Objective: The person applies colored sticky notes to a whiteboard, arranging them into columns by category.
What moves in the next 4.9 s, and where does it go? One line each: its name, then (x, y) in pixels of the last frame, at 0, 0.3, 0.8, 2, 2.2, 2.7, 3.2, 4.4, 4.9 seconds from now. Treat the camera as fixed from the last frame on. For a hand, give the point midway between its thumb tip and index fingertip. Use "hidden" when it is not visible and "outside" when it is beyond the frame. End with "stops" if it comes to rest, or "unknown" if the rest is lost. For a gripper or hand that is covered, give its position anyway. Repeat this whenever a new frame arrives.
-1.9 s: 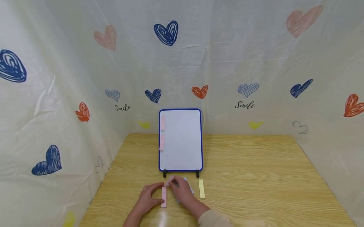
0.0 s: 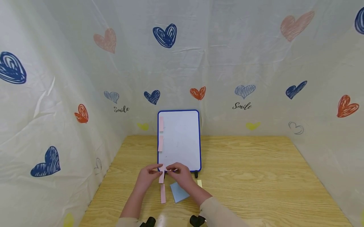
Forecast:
pink sticky note strip: (162, 175) (162, 172) (161, 168) (160, 162) stops
left hand: (160, 170) (160, 168) (159, 164) (157, 161) stops
right hand: (164, 172) (161, 167) (159, 163) (159, 159) (159, 159) (159, 159) (159, 158) (160, 160) (159, 167)

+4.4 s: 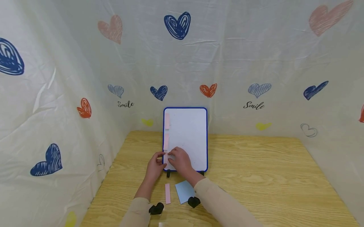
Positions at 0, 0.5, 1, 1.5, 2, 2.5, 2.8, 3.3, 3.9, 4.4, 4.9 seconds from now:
left hand: (163, 160) (163, 159) (163, 159) (163, 160) (163, 164) (162, 172) (170, 179) (178, 192) (180, 195) stops
right hand: (165, 159) (164, 167) (163, 169) (166, 169) (172, 171) (184, 180) (189, 187) (189, 191) (189, 192) stops

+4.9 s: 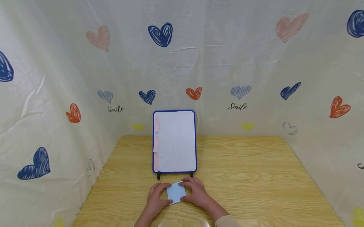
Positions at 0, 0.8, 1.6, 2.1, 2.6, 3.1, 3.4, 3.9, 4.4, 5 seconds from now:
blue square sticky note: (176, 193) (177, 194) (177, 194) (176, 194) (176, 193) (176, 193) (176, 189) (177, 188) (178, 186) (178, 184)
right hand: (177, 194) (176, 196) (176, 195) (179, 195) (180, 193) (180, 193) (181, 194) (182, 192) (183, 190) (184, 189)

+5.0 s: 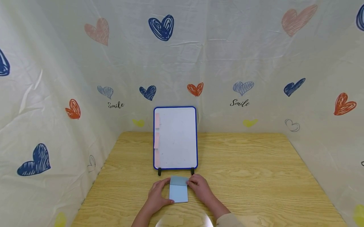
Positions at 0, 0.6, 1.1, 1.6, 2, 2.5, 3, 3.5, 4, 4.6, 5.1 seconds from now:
blue square sticky note: (179, 180) (180, 178) (182, 176) (185, 173) (184, 173) (182, 167) (182, 162) (180, 149) (178, 138) (175, 129) (173, 124)
left hand: (171, 192) (170, 192) (170, 192) (171, 192) (172, 190) (171, 168) (172, 159) (172, 148) (169, 138) (162, 126) (159, 120)
right hand: (185, 186) (186, 184) (187, 182) (189, 180) (189, 180) (187, 172) (189, 163) (184, 148) (182, 137) (179, 126) (176, 121)

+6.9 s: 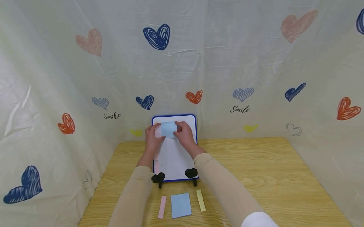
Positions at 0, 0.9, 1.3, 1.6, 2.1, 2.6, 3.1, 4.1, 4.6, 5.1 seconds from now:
left hand: (160, 130) (160, 130) (160, 130) (159, 130) (157, 131) (158, 131) (158, 131) (160, 153) (167, 173) (172, 192)
right hand: (172, 127) (172, 129) (164, 136) (161, 138) (159, 140) (162, 140) (167, 141) (175, 157) (181, 179) (184, 196)

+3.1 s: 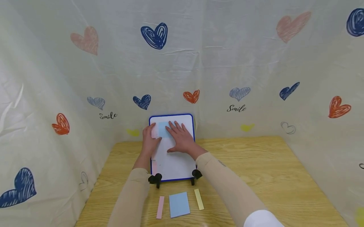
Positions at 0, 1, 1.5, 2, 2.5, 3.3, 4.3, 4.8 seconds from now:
left hand: (155, 131) (157, 152) (165, 172) (170, 192) (174, 202) (174, 207) stops
right hand: (164, 140) (173, 157) (179, 178) (183, 195) (183, 201) (183, 205) stops

